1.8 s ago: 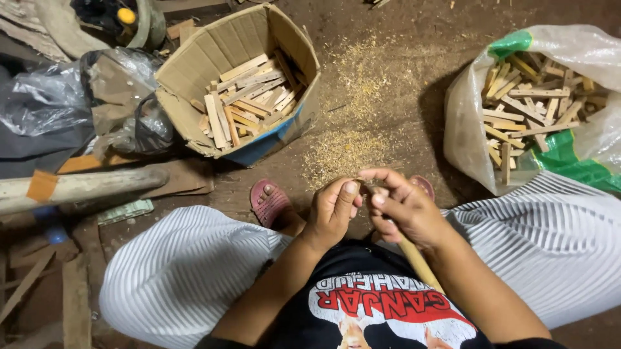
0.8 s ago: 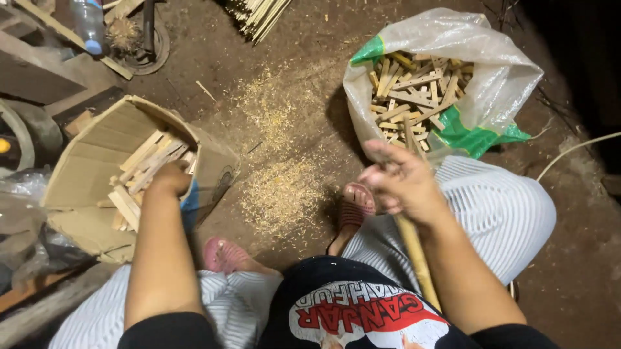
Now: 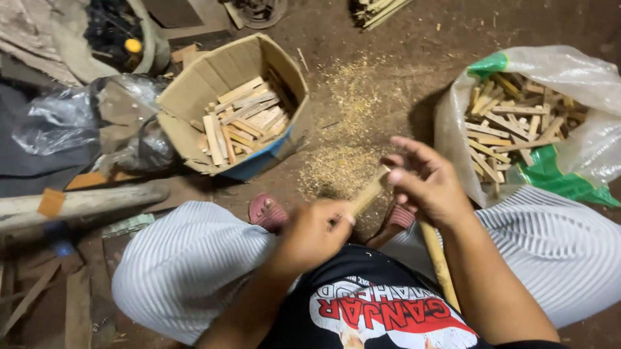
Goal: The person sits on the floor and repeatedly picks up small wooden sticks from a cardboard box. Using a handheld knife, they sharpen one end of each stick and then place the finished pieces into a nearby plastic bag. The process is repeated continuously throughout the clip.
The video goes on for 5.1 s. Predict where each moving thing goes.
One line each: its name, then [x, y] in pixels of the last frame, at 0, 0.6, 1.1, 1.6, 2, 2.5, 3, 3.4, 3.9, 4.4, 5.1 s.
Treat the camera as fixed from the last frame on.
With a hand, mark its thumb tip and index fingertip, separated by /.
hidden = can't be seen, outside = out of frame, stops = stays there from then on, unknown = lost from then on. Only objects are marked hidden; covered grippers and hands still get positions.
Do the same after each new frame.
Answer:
knife with long bamboo handle: [432, 244] [383, 254] [384, 257] [372, 258] [374, 255] [382, 256] [380, 261] [391, 256] [381, 255] [385, 256] [384, 251]
small wooden stick: [367, 197] [328, 190] [326, 194] [323, 194] [324, 192] [333, 189] [333, 197] [330, 203] [332, 194] [337, 191] [312, 202]
left hand: [345, 220]/[355, 212] [337, 198]/[332, 182] [332, 199]/[329, 186] [323, 198]/[324, 190] [326, 199]/[327, 194] [328, 193]/[333, 186] [333, 200]/[332, 198] [321, 191]/[335, 187] [326, 195]/[338, 195] [331, 194]/[342, 194] [277, 177]/[304, 194]
right hand: [391, 175]/[394, 140] [348, 205]/[341, 178] [349, 208]/[339, 188] [339, 214]/[329, 184] [341, 209]/[328, 188] [350, 210]/[339, 181] [349, 217]/[337, 192] [364, 203]/[355, 177] [349, 211]/[337, 188] [352, 209]/[343, 187] [353, 208]/[344, 202]

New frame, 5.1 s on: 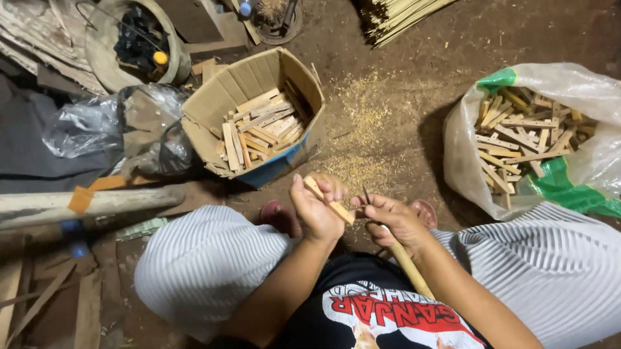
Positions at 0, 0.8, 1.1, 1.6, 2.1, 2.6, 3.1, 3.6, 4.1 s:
knife with long bamboo handle: [399, 252] [420, 254] [408, 261] [410, 258] [403, 259] [409, 260] [405, 259] [405, 255] [428, 264]
small wooden stick: [329, 201] [358, 199] [358, 197] [359, 196] [357, 199] [352, 201] [352, 199] [354, 192] [375, 198]
left hand: [295, 176]/[322, 192] [363, 202]/[366, 184] [359, 204]/[362, 182] [358, 195]/[363, 178] [357, 201]/[354, 198] [347, 193]/[356, 188] [351, 200]/[353, 198] [353, 195]/[356, 195] [376, 196]/[382, 200]
right hand: [367, 209]/[358, 203] [394, 199]/[385, 182] [373, 212]/[366, 190] [384, 209]/[375, 185] [372, 214]/[363, 193] [377, 209]/[369, 185] [372, 214]/[361, 193] [376, 208]/[366, 188] [398, 215]/[389, 190]

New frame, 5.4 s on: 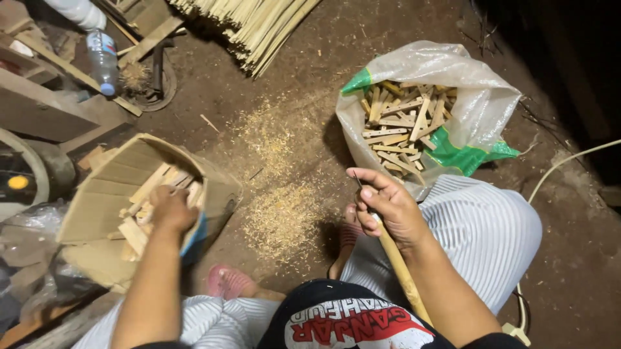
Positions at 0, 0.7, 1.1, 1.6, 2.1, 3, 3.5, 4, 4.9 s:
knife with long bamboo handle: [391, 250] [327, 321] [305, 341] [291, 319] [312, 303] [310, 315] [331, 305] [323, 312] [324, 299]
small wooden stick: hidden hidden [109, 210] [221, 273] [245, 259] [256, 254] [246, 276] [250, 264] [241, 277]
left hand: [195, 207]/[187, 193] [207, 186]/[207, 179] [70, 198]/[76, 201] [228, 277]/[224, 266] [254, 264]/[249, 258] [254, 260]/[254, 256] [239, 272]/[252, 265] [247, 269]/[257, 265] [203, 269]/[236, 274]
right hand: [363, 192]/[353, 173] [283, 258]/[272, 233] [256, 268]/[242, 236] [237, 282]/[225, 259] [265, 264]/[253, 248] [263, 275]/[250, 258] [288, 251]/[278, 227] [275, 266]/[260, 252] [276, 254]/[272, 253]

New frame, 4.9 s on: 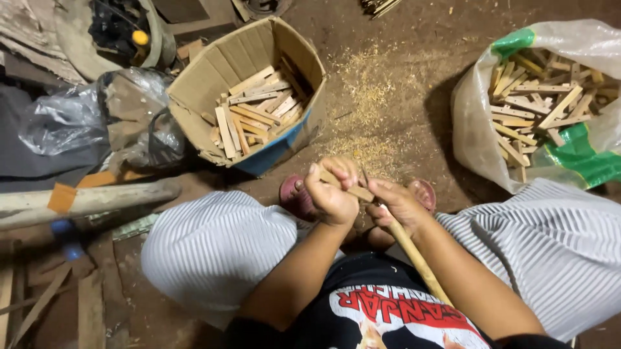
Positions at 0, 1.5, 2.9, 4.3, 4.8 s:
knife with long bamboo handle: [406, 242] [432, 239] [434, 245] [422, 242] [417, 242]
small wooden stick: [345, 185] [363, 167] [370, 176] [360, 176] [360, 174]
left hand: [310, 163]/[340, 180] [368, 170]/[364, 160] [368, 176]/[375, 179] [353, 166]/[365, 187] [355, 163]/[364, 185]
right hand: [368, 183]/[360, 182] [401, 174]/[392, 150] [401, 185]/[390, 158] [378, 184]/[368, 164] [378, 187]/[371, 164]

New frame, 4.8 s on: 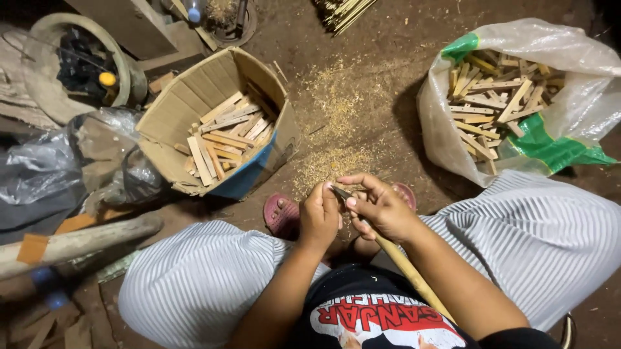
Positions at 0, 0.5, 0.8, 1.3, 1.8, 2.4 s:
knife with long bamboo handle: [393, 252] [473, 252] [524, 243] [555, 223] [522, 229] [457, 238]
small wooden stick: [335, 191] [403, 163] [449, 148] [401, 149] [533, 91] [533, 91]
left hand: [326, 182]/[338, 202] [404, 156]/[418, 177] [473, 135]/[464, 159] [405, 115]/[424, 125] [393, 49]/[390, 48] [256, 138]/[255, 136]
right hand: [350, 203]/[341, 181] [439, 179]/[434, 152] [499, 166]/[499, 139] [555, 157]/[545, 131] [509, 157]/[489, 143] [426, 170]/[416, 160]

